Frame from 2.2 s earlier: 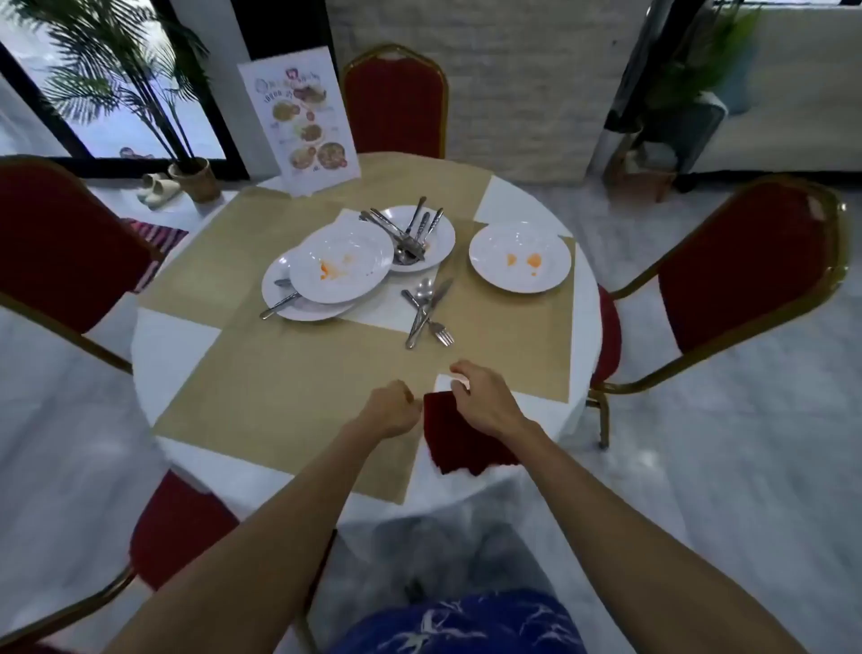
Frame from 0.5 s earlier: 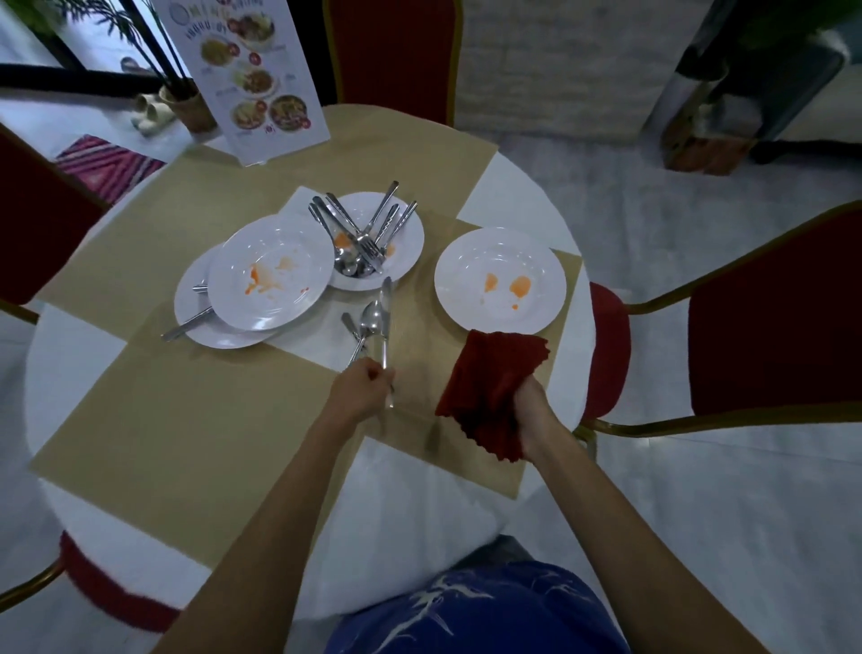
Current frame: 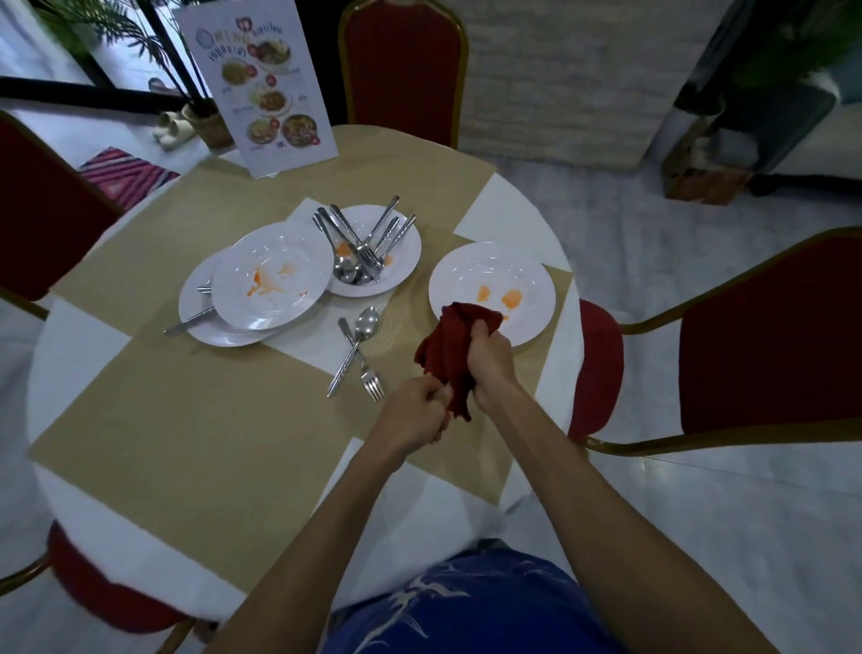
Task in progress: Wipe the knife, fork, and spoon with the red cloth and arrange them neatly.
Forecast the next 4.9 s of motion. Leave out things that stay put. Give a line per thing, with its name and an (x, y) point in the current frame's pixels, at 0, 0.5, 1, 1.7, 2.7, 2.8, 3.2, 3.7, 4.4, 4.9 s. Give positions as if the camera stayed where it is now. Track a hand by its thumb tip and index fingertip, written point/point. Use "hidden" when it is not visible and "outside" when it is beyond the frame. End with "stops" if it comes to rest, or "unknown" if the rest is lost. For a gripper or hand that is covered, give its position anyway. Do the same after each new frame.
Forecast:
red cloth: (453, 348) (446, 351) (451, 418) (471, 422) (526, 416) (521, 416) (504, 399) (501, 403) (483, 394) (501, 393)
silver table knife: (440, 382) (466, 342) (429, 364) (428, 363) (455, 353) (460, 353) (456, 346) (455, 345) (450, 351) (450, 351)
silver spoon: (354, 349) (354, 349) (354, 349) (354, 349) (354, 349) (354, 349) (354, 349) (354, 349) (359, 337) (385, 334)
left hand: (442, 391)/(447, 412) (444, 386)/(449, 411) (414, 333)/(410, 348) (389, 321)/(398, 336) (449, 361)/(450, 361) (456, 362)/(457, 361) (454, 356)/(455, 364) (454, 356)/(452, 366) (357, 349)/(343, 355) (389, 344)/(392, 361)
right hand: (475, 325)/(457, 336) (472, 325)/(451, 331) (446, 378)/(427, 389) (450, 382)/(445, 410) (532, 399)/(530, 410) (526, 398)/(522, 407) (510, 384)/(518, 389) (502, 382)/(510, 390) (495, 349)/(470, 368) (491, 349)/(469, 374)

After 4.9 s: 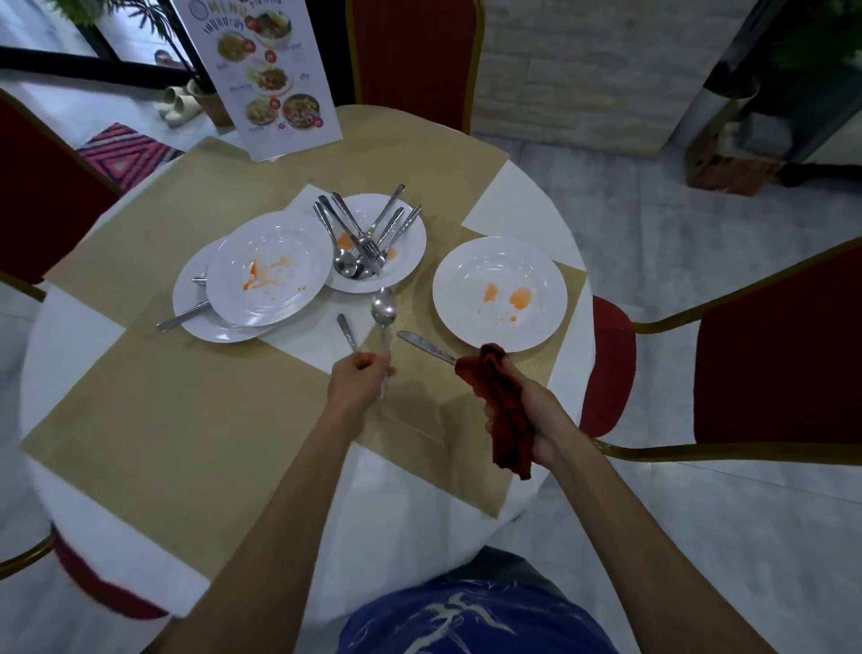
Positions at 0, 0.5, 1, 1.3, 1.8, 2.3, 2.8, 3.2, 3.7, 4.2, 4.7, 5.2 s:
red cloth: (504, 406) (482, 388) (507, 454) (510, 383) (464, 417) (464, 459) (487, 461) (529, 460) (541, 468) (539, 469) (529, 465) (513, 459)
silver spoon: (384, 337) (465, 414) (431, 450) (455, 400) (484, 457) (437, 427) (424, 407) (417, 387) (442, 391) (442, 401) (429, 423) (428, 426)
left hand: (387, 349)/(391, 365) (453, 408)/(451, 433) (421, 415)/(405, 429) (426, 379)/(408, 407) (432, 359)/(430, 385) (418, 382)/(415, 406) (381, 369)/(385, 386) (434, 391)/(435, 399) (459, 399)/(454, 410) (457, 408)/(454, 418) (442, 439)/(440, 446) (444, 438)/(446, 451)
right hand: (495, 359)/(471, 384) (480, 349)/(468, 352) (477, 442)/(470, 432) (495, 352)/(490, 353) (450, 378)/(439, 389) (444, 413)/(438, 416) (469, 416)/(465, 414) (519, 416)/(510, 423) (535, 422)/(525, 430) (532, 423)/(524, 429) (520, 420)/(509, 426) (502, 412)/(492, 420)

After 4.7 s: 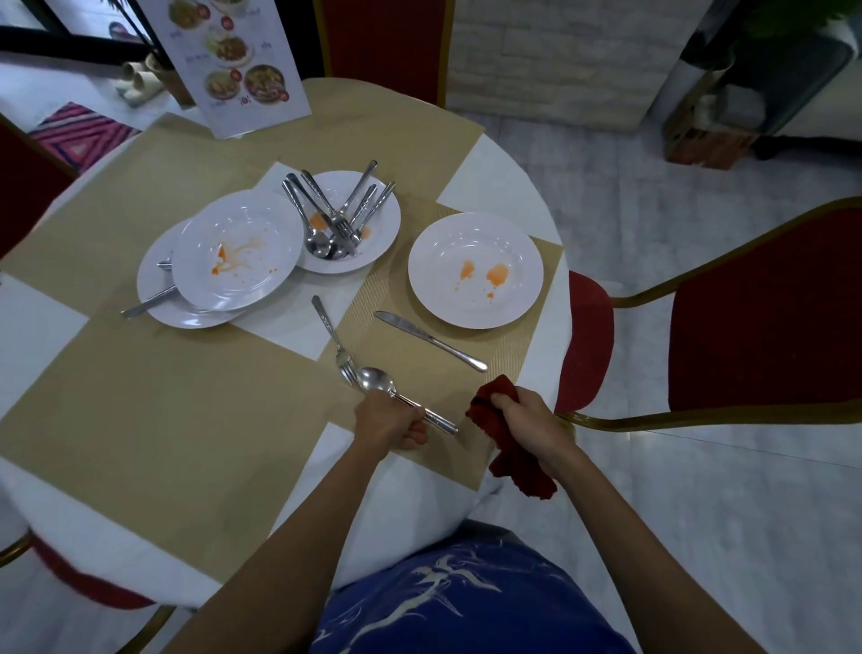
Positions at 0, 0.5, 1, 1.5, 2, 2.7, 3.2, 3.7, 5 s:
red cloth: (506, 437) (490, 432) (483, 431) (488, 421) (484, 411) (338, 396) (355, 448) (352, 438) (420, 498)
silver fork: (335, 340) (335, 340) (335, 340) (335, 340) (334, 339) (304, 323) (258, 357) (322, 446) (340, 397)
left hand: (421, 416)/(420, 424) (423, 416)/(426, 428) (423, 422)/(434, 430) (393, 391)/(401, 406) (339, 328)/(323, 340) (325, 328)/(329, 333) (263, 328)/(262, 336) (330, 427)/(343, 420) (316, 340)/(328, 357)
right hand: (496, 394)/(487, 400) (479, 387)/(469, 395) (473, 385)/(465, 393) (481, 373)/(474, 383) (462, 355)/(451, 371) (345, 339)/(316, 356) (329, 415)/(319, 431) (340, 390)/(323, 403) (408, 454)/(394, 470)

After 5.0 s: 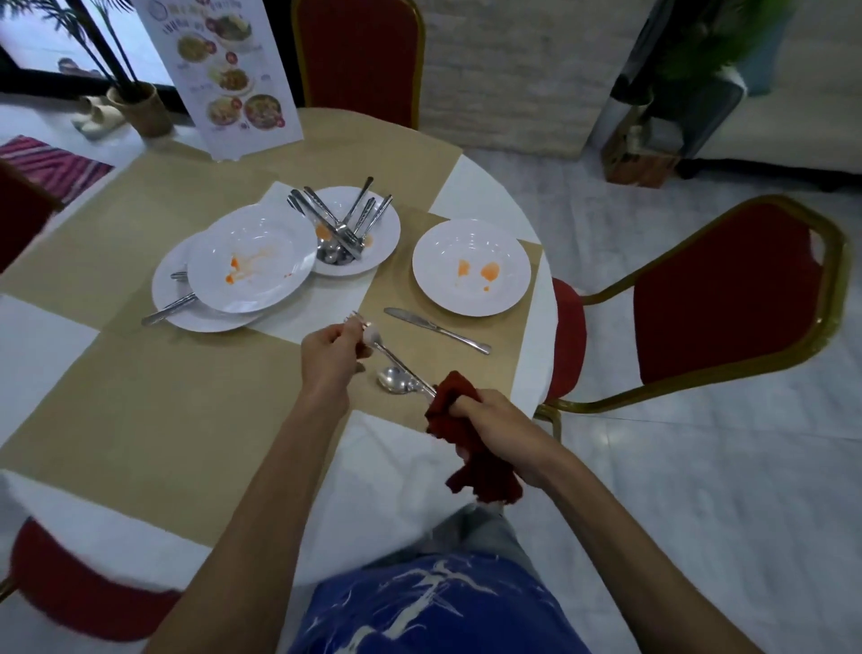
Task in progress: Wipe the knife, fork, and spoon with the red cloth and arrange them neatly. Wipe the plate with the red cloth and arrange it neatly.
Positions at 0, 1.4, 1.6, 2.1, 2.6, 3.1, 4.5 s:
red cloth: (467, 440) (544, 370) (540, 368) (539, 372) (526, 379) (526, 387) (463, 346)
silver fork: (393, 357) (425, 372) (428, 374) (424, 371) stops
left hand: (355, 320)/(368, 334) (423, 340)/(382, 333) (437, 344)/(419, 331) (460, 369)/(448, 359) (455, 396)/(451, 391) (458, 398)/(454, 392) (280, 292)/(269, 296)
right hand: (453, 404)/(442, 420) (524, 338)/(519, 346) (522, 336)/(518, 346) (521, 338)/(517, 348) (505, 349)/(502, 358) (504, 355)/(501, 365) (461, 320)/(446, 326)

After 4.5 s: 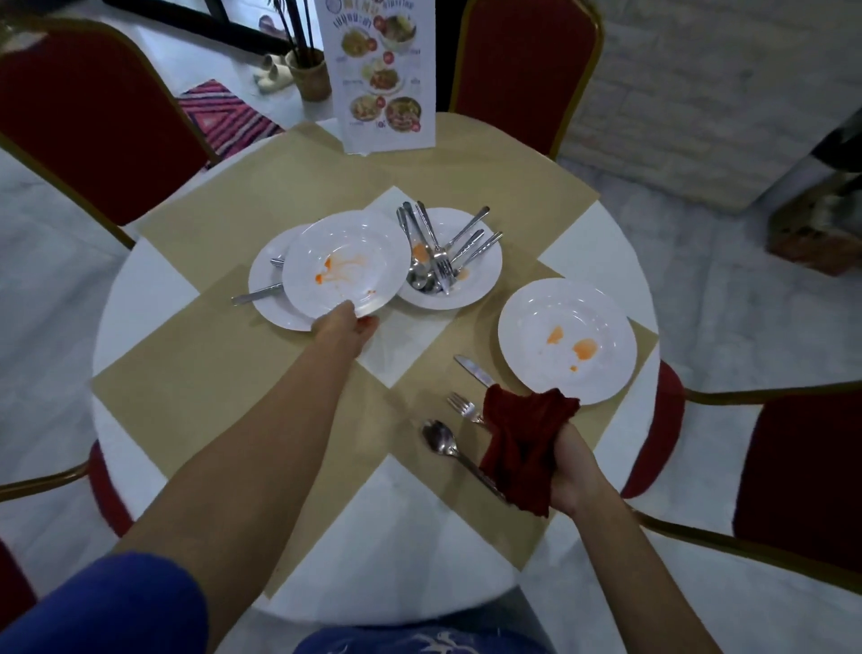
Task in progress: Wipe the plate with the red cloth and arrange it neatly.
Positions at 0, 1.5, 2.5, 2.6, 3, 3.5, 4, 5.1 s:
red cloth: (525, 445) (504, 466) (682, 419) (631, 369) (560, 419) (554, 444) (523, 405) (480, 469)
white plate: (567, 341) (567, 341) (582, 357) (587, 385) (525, 387) (534, 399) (552, 411) (512, 420)
white plate with orange streaks: (346, 264) (332, 285) stops
left hand: (359, 312)/(349, 309) (344, 332)/(347, 327) (535, 342)/(537, 327) (531, 348)/(546, 347) (460, 334)/(486, 342) (466, 341)/(491, 354) (467, 355)/(480, 359) (443, 351)/(462, 366)
right hand: (533, 413)/(513, 416) (521, 416)/(487, 419) (723, 379)/(689, 378) (675, 353)/(643, 352) (551, 427)/(550, 387) (536, 457)/(525, 409) (497, 434)/(505, 368) (467, 488)/(461, 430)

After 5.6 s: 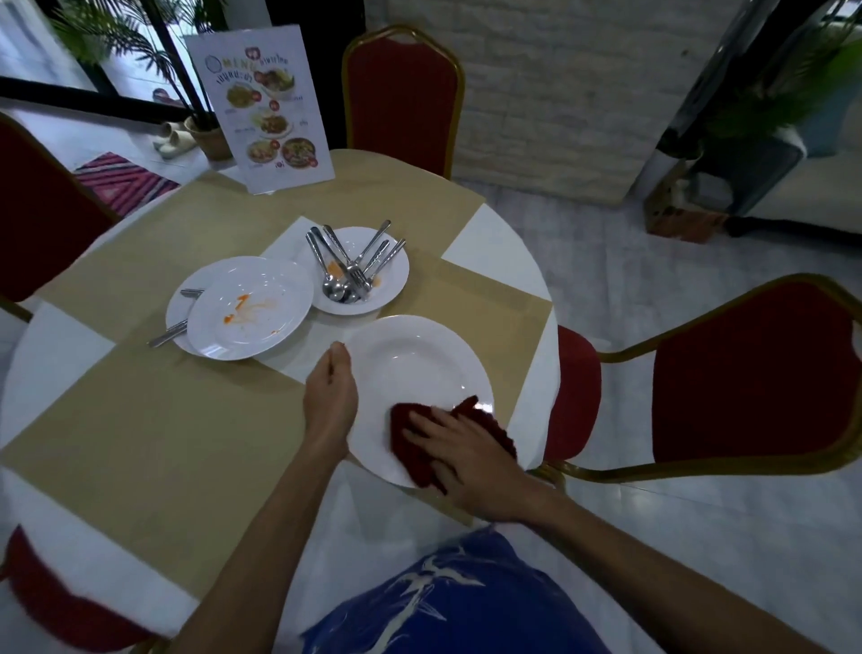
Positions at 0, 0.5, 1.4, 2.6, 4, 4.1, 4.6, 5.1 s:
red cloth: (438, 434) (460, 337) (467, 335) (462, 365) (540, 337) (536, 326) (532, 333) (509, 312)
white plate: (412, 399) (434, 405) (448, 427) (388, 357) (483, 321) (481, 315) (476, 322) (482, 315)
left hand: (335, 340)/(358, 356) (402, 294)/(399, 329) (438, 293)/(447, 324) (310, 284)/(342, 313) (418, 313)/(433, 314) (421, 336)/(434, 319) (417, 340)/(425, 322) (402, 336)/(415, 342)
right hand: (434, 457)/(407, 423) (447, 343)/(461, 323) (455, 335)/(461, 314) (445, 350)/(461, 344) (532, 310)/(533, 313) (527, 303)/(528, 300) (525, 318)/(528, 316) (493, 278)/(498, 281)

